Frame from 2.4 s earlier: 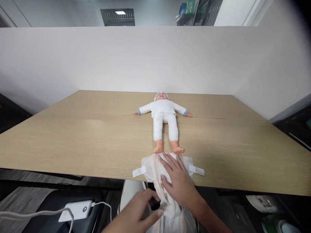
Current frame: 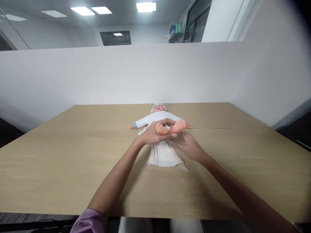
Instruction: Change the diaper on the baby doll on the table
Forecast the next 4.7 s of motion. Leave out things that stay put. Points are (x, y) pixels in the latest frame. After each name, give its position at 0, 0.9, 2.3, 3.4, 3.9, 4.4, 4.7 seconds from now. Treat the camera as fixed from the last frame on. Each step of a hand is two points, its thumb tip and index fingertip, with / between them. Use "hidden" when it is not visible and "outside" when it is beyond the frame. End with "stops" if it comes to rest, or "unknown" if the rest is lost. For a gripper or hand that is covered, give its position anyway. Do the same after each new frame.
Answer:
baby doll in white clothes: (160, 120) (162, 125) (162, 125) (162, 134) stops
white disposable diaper: (164, 150) (164, 149) (163, 136) (163, 143) (164, 146) stops
left hand: (178, 136)/(178, 128) (147, 161)/(155, 152) (156, 130)/(155, 130) (152, 125)/(152, 125) (177, 138)/(174, 132) (177, 140)/(173, 132) (175, 140)/(173, 131)
right hand: (172, 141)/(171, 133) (186, 154)/(176, 152) (173, 128)/(171, 130) (181, 134)/(182, 133) (184, 142)/(188, 144) (174, 129)/(177, 135) (174, 138)/(171, 133)

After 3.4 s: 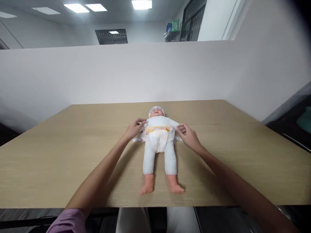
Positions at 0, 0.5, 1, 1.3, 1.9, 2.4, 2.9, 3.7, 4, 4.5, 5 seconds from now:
left hand: (148, 122)/(148, 122) (172, 133)/(169, 128) (172, 136)/(168, 128) (170, 136)/(168, 127) (142, 133)/(141, 131) (140, 138)/(136, 140) (138, 132)/(137, 138) (138, 131)/(136, 137) (141, 130)/(140, 136) (151, 128)/(149, 135) (151, 134)/(149, 130)
right hand: (176, 130)/(177, 129) (179, 138)/(183, 139) (169, 125)/(172, 131) (169, 133)/(166, 129) (169, 138)/(165, 129) (147, 134)/(152, 131) (149, 133)/(153, 131) unknown

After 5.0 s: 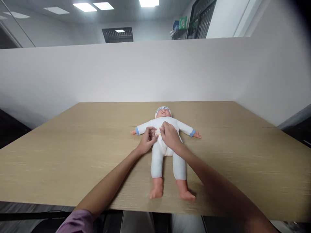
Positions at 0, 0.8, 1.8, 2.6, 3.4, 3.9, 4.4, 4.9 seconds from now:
baby doll in white clothes: (166, 133) (166, 133) (166, 133) (166, 133) (166, 133) (165, 131) (196, 198) outside
white disposable diaper: (166, 144) (166, 140) (165, 139) (165, 141) (166, 140) (167, 142) (212, 212) outside
left hand: (159, 135)/(157, 131) (165, 154)/(160, 153) (163, 150)/(160, 148) (162, 145)/(162, 145) (147, 138)/(143, 134) (149, 128)/(145, 124) (159, 198)/(148, 186) outside
right hand: (162, 128)/(161, 131) (172, 152)/(175, 154) (169, 152)/(172, 149) (173, 147)/(173, 149) (186, 138)/(186, 135) (181, 128)/(182, 127) (201, 161)/(196, 150) outside

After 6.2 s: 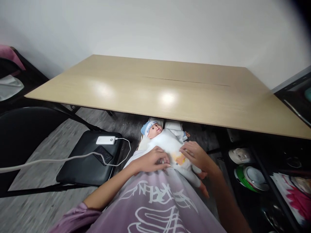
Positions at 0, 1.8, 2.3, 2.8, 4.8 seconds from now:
baby doll in white clothes: (173, 149) (165, 152) (164, 151) (162, 151) (160, 151)
white disposable diaper: (181, 161) (181, 133) (182, 128) (182, 128) (185, 136)
left hand: (171, 167)/(171, 166) (191, 171)/(190, 157) (189, 172)/(190, 157) (189, 172)/(189, 156) (186, 171)/(187, 156)
right hand: (182, 151)/(180, 153) (181, 136)/(185, 136) (175, 133)/(175, 124) (171, 132)/(170, 122) (193, 129)/(194, 128)

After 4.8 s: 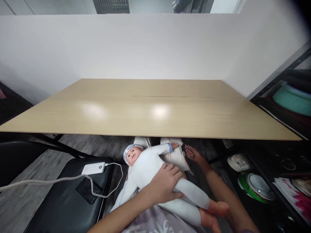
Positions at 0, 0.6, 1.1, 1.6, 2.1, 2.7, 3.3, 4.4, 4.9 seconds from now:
baby doll in white clothes: (155, 176) (155, 176) (157, 183) (165, 143) (164, 136) (159, 103) (160, 94) (159, 91) (159, 91)
left hand: (185, 200)/(184, 179) (185, 203)/(185, 183) (146, 210)/(147, 199) (145, 136)/(142, 128) (139, 130)/(136, 122) (143, 101)/(138, 97) (141, 94)/(139, 89) (153, 150)/(155, 146) unknown
right hand: (187, 142)/(187, 141) (162, 155)/(157, 144) (162, 153)/(155, 146) (181, 127)/(181, 124) (187, 129)/(188, 126) (176, 101)/(176, 100) (176, 93)/(176, 91) (175, 135)/(172, 129) (182, 174)/(180, 169)

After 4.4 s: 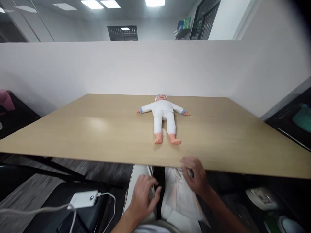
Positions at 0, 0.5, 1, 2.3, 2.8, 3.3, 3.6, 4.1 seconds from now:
white disposable diaper: (179, 197) (179, 197) (179, 197) (179, 197) (183, 194) outside outside (167, 164)
right hand: (184, 167)/(180, 161) (195, 224)/(191, 215) (184, 221)/(180, 213) (197, 221)/(197, 211) (194, 188)/(194, 191) (200, 205)/(194, 196) (204, 217)/(200, 193) (175, 182)/(180, 173)

